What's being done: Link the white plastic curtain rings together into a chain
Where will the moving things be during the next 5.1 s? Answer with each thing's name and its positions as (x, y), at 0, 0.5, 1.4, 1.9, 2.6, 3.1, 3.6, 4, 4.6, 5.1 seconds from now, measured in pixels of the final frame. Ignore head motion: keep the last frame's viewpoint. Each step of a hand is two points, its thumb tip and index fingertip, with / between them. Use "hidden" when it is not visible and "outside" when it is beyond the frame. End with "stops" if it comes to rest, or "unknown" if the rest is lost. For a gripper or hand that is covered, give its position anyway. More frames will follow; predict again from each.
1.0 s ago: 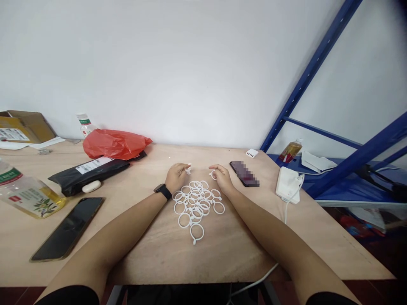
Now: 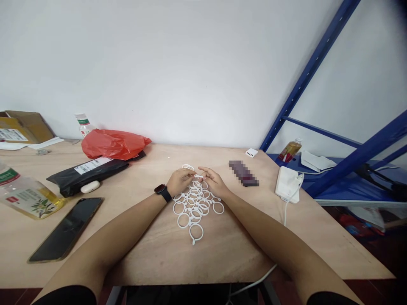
white plastic curtain ring: (198, 176) (194, 179) (190, 170) stops
right hand: (202, 177)/(198, 168) (201, 178)/(197, 173) (204, 183)/(199, 180) (206, 179)/(201, 180) (205, 184)/(200, 181) (204, 178)/(200, 178) (201, 179)/(199, 180) (198, 183)/(195, 183) (199, 179)/(197, 179) (198, 181)/(194, 180)

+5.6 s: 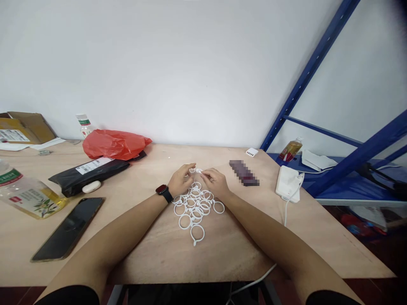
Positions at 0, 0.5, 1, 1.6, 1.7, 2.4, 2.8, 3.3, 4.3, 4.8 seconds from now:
white plastic curtain ring: hidden (198, 184) (197, 179) (197, 179) (197, 179) (197, 180) (198, 175) (200, 174) stops
left hand: (191, 176)/(196, 165) (192, 186)/(197, 185) (195, 178)/(198, 177) (195, 180)/(200, 177) (196, 180)/(200, 178) (197, 182)/(197, 181) (196, 181)/(202, 180) (191, 182)/(196, 183) (197, 181)/(199, 180) (197, 182)/(199, 181)
right hand: (202, 175)/(199, 173) (202, 178)/(199, 178) (199, 178)/(197, 178) (201, 178)/(197, 178) (201, 178)/(196, 178) (199, 182)/(197, 183) (201, 180)/(198, 181) (205, 176)/(200, 174) (201, 181)/(198, 183) (201, 182)/(200, 184)

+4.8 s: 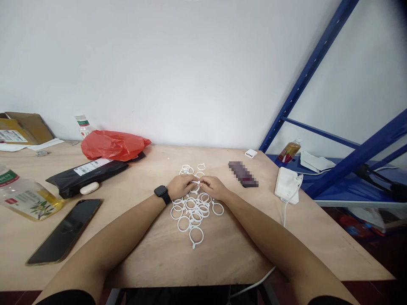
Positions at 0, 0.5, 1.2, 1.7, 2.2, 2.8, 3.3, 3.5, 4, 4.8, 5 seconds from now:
white plastic curtain ring: (196, 184) (198, 185) (196, 181) (195, 181) (199, 178) (199, 181) (201, 183) (200, 181) (190, 174) hidden hidden
white plastic curtain ring: hidden hidden hidden hidden hidden hidden hidden hidden (196, 189) (197, 179) (197, 180)
left hand: (196, 183)/(198, 182) (199, 187)/(200, 185) (196, 179)/(197, 179) (193, 176)/(195, 174) (197, 182)/(200, 174) (197, 181)/(199, 180) (200, 187)/(202, 184) (199, 183)/(200, 182) (193, 176)/(194, 173) (193, 180)/(199, 178) (194, 179)/(198, 177)
right hand: (200, 183)/(199, 186) (204, 184)/(202, 187) (202, 181)/(199, 175) (196, 185)/(195, 182) (201, 180)/(197, 174) (201, 182)/(199, 180) (205, 184)/(202, 186) (204, 182)/(199, 181) (201, 192)/(193, 195) (200, 180)/(200, 180) (199, 178)/(198, 179)

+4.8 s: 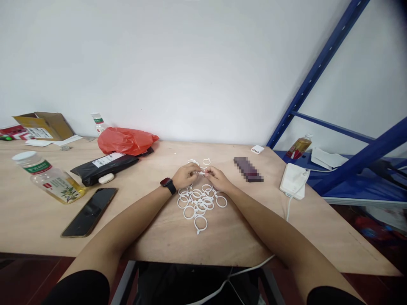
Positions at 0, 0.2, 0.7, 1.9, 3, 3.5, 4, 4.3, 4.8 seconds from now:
white plastic curtain ring: hidden hidden hidden (197, 184) (200, 181) (202, 180) (202, 181) (204, 182) (193, 174)
left hand: (198, 174)/(204, 172) (199, 173)/(202, 171) (195, 176)/(198, 175) (193, 185)/(190, 187) (199, 177)/(198, 181) (201, 181)/(201, 181) (202, 183)/(201, 183) (205, 184)/(202, 185) (195, 177)/(194, 168)
right hand: (205, 174)/(205, 175) (204, 172)/(203, 173) (200, 180)/(198, 178) (204, 182)/(199, 178) (202, 182)/(198, 181) (204, 181)/(200, 183) (205, 181)/(201, 183) (208, 180)/(201, 181) (209, 185)/(203, 185)

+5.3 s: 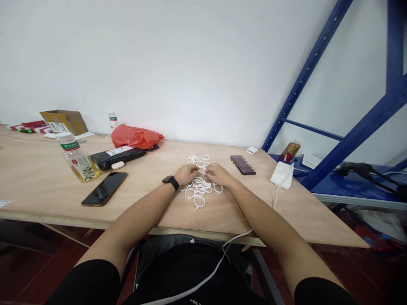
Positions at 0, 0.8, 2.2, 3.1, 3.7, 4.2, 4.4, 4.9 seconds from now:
white plastic curtain ring: hidden hidden (200, 180) (200, 172) (204, 172) (200, 167) (200, 169) hidden
white plastic curtain ring: hidden hidden hidden hidden hidden (208, 179) (209, 179) (206, 171)
left hand: (198, 172)/(200, 170) (200, 171)/(202, 171) (203, 182)/(203, 179) (200, 172)/(198, 173) (204, 172)/(201, 175) (197, 168)/(195, 170) (192, 164)/(193, 162) (203, 175)/(205, 167)
right hand: (206, 174)/(205, 175) (204, 171)/(201, 173) (207, 169)/(204, 167) (204, 172)/(201, 174) (207, 172)/(204, 173) (209, 168)/(203, 163) (210, 174)/(204, 174) (210, 167)/(208, 167)

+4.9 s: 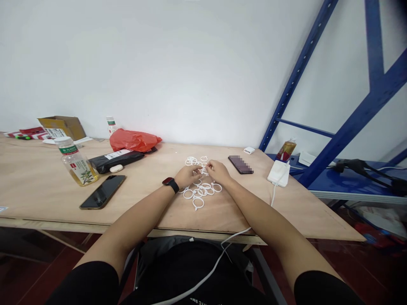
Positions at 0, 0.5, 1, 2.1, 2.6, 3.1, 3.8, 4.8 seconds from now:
white plastic curtain ring: hidden hidden hidden (197, 182) (197, 182) (199, 178) stops
left hand: (201, 175)/(203, 168) (201, 171)/(202, 171) (199, 169)/(202, 169) (196, 171)/(203, 172) (196, 168)/(199, 159) (198, 179)/(198, 180) (198, 170)/(198, 172) (199, 172)/(198, 173)
right hand: (207, 167)/(206, 168) (204, 170)/(200, 170) (201, 171)/(199, 172) (200, 172)/(198, 172) (203, 168)/(201, 167) (205, 169)/(201, 168) (204, 171)/(199, 170) (202, 171)/(202, 174)

